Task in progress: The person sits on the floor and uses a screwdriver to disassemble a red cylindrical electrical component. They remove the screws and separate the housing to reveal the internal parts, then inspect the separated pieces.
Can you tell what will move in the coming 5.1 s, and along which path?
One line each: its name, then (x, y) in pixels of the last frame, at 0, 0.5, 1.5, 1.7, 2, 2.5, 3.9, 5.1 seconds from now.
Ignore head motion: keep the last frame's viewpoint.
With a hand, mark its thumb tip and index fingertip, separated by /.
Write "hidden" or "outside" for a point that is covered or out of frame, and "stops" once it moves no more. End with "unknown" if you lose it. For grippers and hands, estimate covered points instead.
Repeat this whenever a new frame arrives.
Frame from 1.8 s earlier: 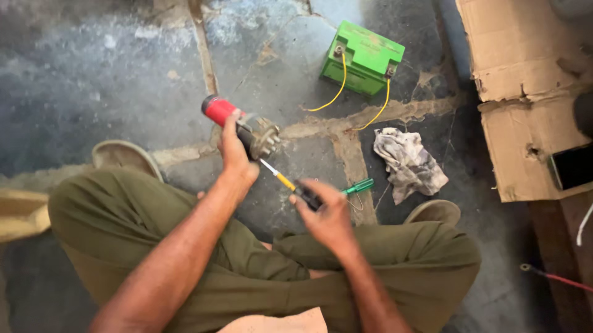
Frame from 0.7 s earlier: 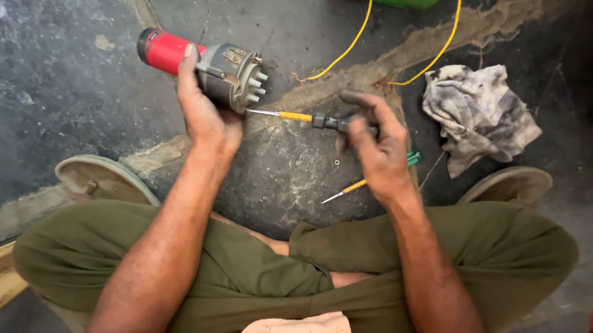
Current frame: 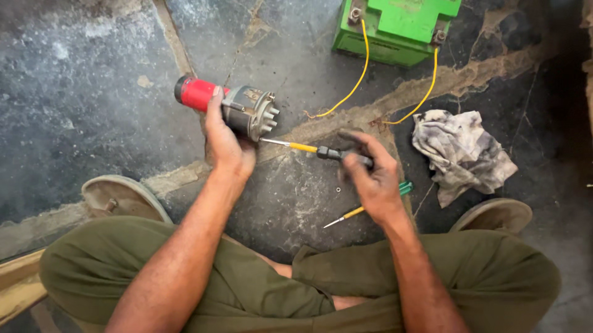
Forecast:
red cylindrical electrical component: (225, 105) (225, 103) (228, 107) (227, 105) (228, 105) (233, 106) (227, 104) (241, 102)
black-handled screwdriver: (317, 151) (316, 151) (321, 147) (321, 148) (323, 148) (330, 142) (300, 168) (324, 158)
round grey cover plate with prongs: (264, 117) (262, 115) (266, 118) (264, 115) (266, 116) (275, 121) (263, 117) (276, 125)
left hand: (214, 93)/(225, 93) (211, 90)/(230, 90) (214, 92)/(226, 92) (215, 91)/(229, 91) (215, 90)/(228, 90) (224, 93)/(233, 93) (215, 89)/(226, 91) (236, 90)/(244, 96)
right hand: (350, 154)/(347, 148) (347, 160)/(345, 156) (353, 154)/(350, 143) (346, 162)/(349, 150) (342, 164)/(347, 149) (354, 151)/(354, 141) (310, 195)/(319, 172) (327, 176)/(334, 153)

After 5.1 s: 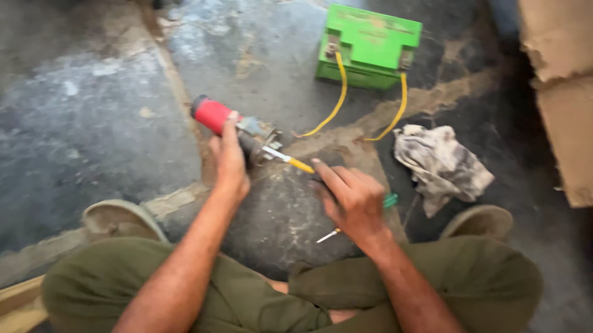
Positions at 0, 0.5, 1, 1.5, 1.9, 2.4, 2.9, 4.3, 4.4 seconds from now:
red cylindrical electrical component: (234, 128) (230, 129) (231, 127) (239, 127) (244, 132) (250, 143) (250, 131) (245, 128) (245, 129)
black-handled screwdriver: (310, 170) (314, 155) (316, 158) (322, 159) (329, 167) (330, 178) (334, 174) (329, 161) (333, 156)
round grey cover plate with prongs: (268, 146) (265, 139) (265, 142) (268, 147) (270, 153) (280, 164) (280, 147) stops
left hand: (229, 117)/(237, 122) (220, 118)/(233, 118) (221, 117)/(200, 114) (233, 113)/(191, 110) (249, 119)/(197, 108) (293, 167)/(253, 120) (283, 153)/(258, 112) (283, 146)/(268, 112) (283, 147)/(267, 113)
right hand: (315, 187)/(319, 165) (348, 159)/(341, 157) (344, 166)/(341, 152) (353, 159)/(348, 169) (363, 169)/(353, 184) (358, 178)/(351, 182) (355, 187)/(355, 177) (358, 171)/(356, 164) (357, 176)/(361, 160)

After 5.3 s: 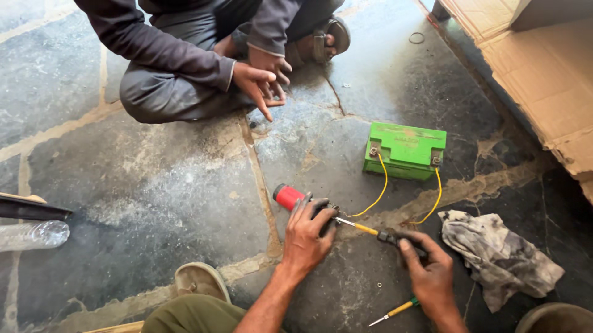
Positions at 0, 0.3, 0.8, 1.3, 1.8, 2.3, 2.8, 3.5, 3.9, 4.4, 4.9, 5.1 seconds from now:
red cylindrical electrical component: (305, 206) (303, 206) (303, 206) (303, 208) (305, 207) (305, 206) (306, 212) (290, 220) (292, 222) stops
black-handled screwdriver: (379, 234) (376, 233) (377, 234) (406, 227) (406, 225) (397, 226) (377, 239) (362, 241) (357, 255) (366, 257) (360, 263) (360, 263)
round grey cover plate with prongs: hidden hidden hidden hidden hidden hidden (330, 223) (309, 240) (308, 244) (312, 239) stops
left hand: (333, 226)/(333, 212) (331, 224)/(330, 209) (331, 223)/(331, 212) (352, 245)/(350, 242) (347, 255)/(350, 247) (338, 222)/(312, 187) (333, 217)/(304, 200) (300, 210)/(263, 194) (302, 214)/(256, 193) (297, 211)/(278, 189) (291, 207)/(295, 199) (292, 207)/(295, 198)
right hand: (403, 244)/(401, 238) (400, 243)/(399, 234) (399, 245)/(396, 235) (431, 237)/(429, 235) (429, 235)/(429, 233) (419, 235)/(418, 234) (395, 248)/(391, 241) (381, 256)/(373, 243) (372, 271)/(360, 254) (384, 267)/(368, 254) (371, 269)/(361, 264) (370, 270)/(360, 263)

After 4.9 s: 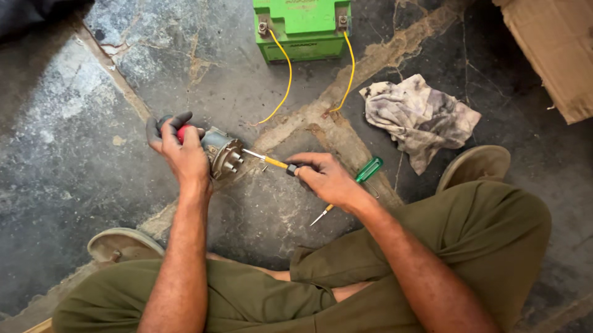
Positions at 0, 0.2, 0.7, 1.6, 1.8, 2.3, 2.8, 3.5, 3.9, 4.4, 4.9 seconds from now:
black-handled screwdriver: (287, 167) (287, 167) (287, 165) (285, 157) (287, 143) (288, 147) (287, 145) (290, 144) stops
left hand: (188, 128)/(190, 117) (188, 129)/(188, 116) (192, 132)/(193, 120) (196, 130)/(194, 121) (201, 124)/(191, 120) (240, 151)/(210, 128) (238, 151)/(212, 132) (238, 151)/(212, 131) (240, 151)/(212, 131) (240, 149)/(214, 134) (231, 141)/(213, 134)
right hand: (299, 171)/(289, 167) (298, 171)/(288, 166) (298, 169)/(288, 161) (301, 154)/(301, 143) (319, 139)/(316, 138) (318, 139)/(308, 146) (314, 142)/(309, 139) (315, 141)/(315, 146) (310, 144)/(309, 141) (315, 140)/(317, 139) (317, 141)/(319, 137)

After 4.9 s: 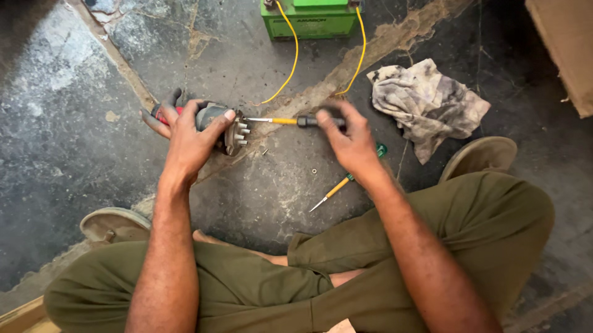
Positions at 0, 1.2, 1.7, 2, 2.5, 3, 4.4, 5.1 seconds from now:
red cylindrical electrical component: (198, 121) (236, 131) (212, 117) (214, 119) (230, 125) (252, 145) (248, 163) (236, 181)
black-handled screwdriver: (297, 121) (320, 131) stops
round grey cover plate with prongs: (236, 131) (268, 165) (276, 192) stops
small white disc: hidden hidden hidden hidden hidden (254, 159) (213, 200) (329, 162)
left hand: (231, 118)/(211, 109) (274, 139)/(252, 121) (246, 116)/(225, 109) (248, 113)/(229, 109) (248, 115)/(237, 112) (230, 124)/(240, 126) (201, 145)/(231, 147) (216, 203)/(215, 177)
right hand: (322, 122)/(323, 117) (269, 181)/(285, 146) (287, 174)/(282, 151) (278, 172)/(280, 151) (265, 169)/(271, 135) (257, 174)/(263, 143) (227, 199)/(228, 171) (340, 159)/(333, 156)

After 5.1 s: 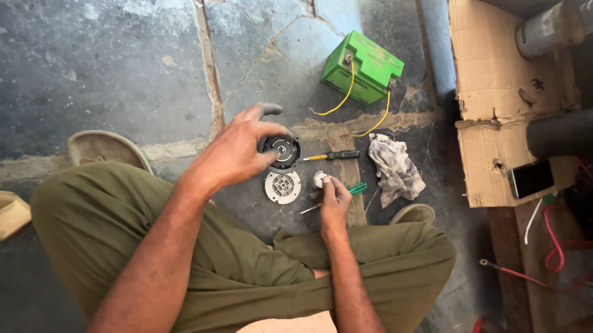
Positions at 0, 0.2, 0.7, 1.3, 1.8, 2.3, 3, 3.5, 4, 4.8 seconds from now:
small white disc: (321, 179) (319, 178) (318, 177) (307, 187) (307, 187) (329, 183) (317, 173) (281, 148) (282, 151) (281, 157)
left hand: (274, 155)/(287, 135) (273, 152)/(285, 139) (282, 146)/(283, 132) (275, 123)/(274, 118) (244, 166)/(228, 159) (239, 156)/(226, 145) (259, 117)/(261, 119) (266, 129)/(267, 127) (267, 130)/(267, 130) (264, 117)/(265, 118)
right hand: (327, 180)/(320, 178) (324, 179)/(317, 177) (321, 177)/(314, 175) (330, 181)/(337, 173) (300, 193)/(311, 182) (325, 182)/(330, 179) (329, 182)/(327, 175) (288, 167)/(288, 155) (292, 174)/(291, 160) (226, 204)/(215, 190)

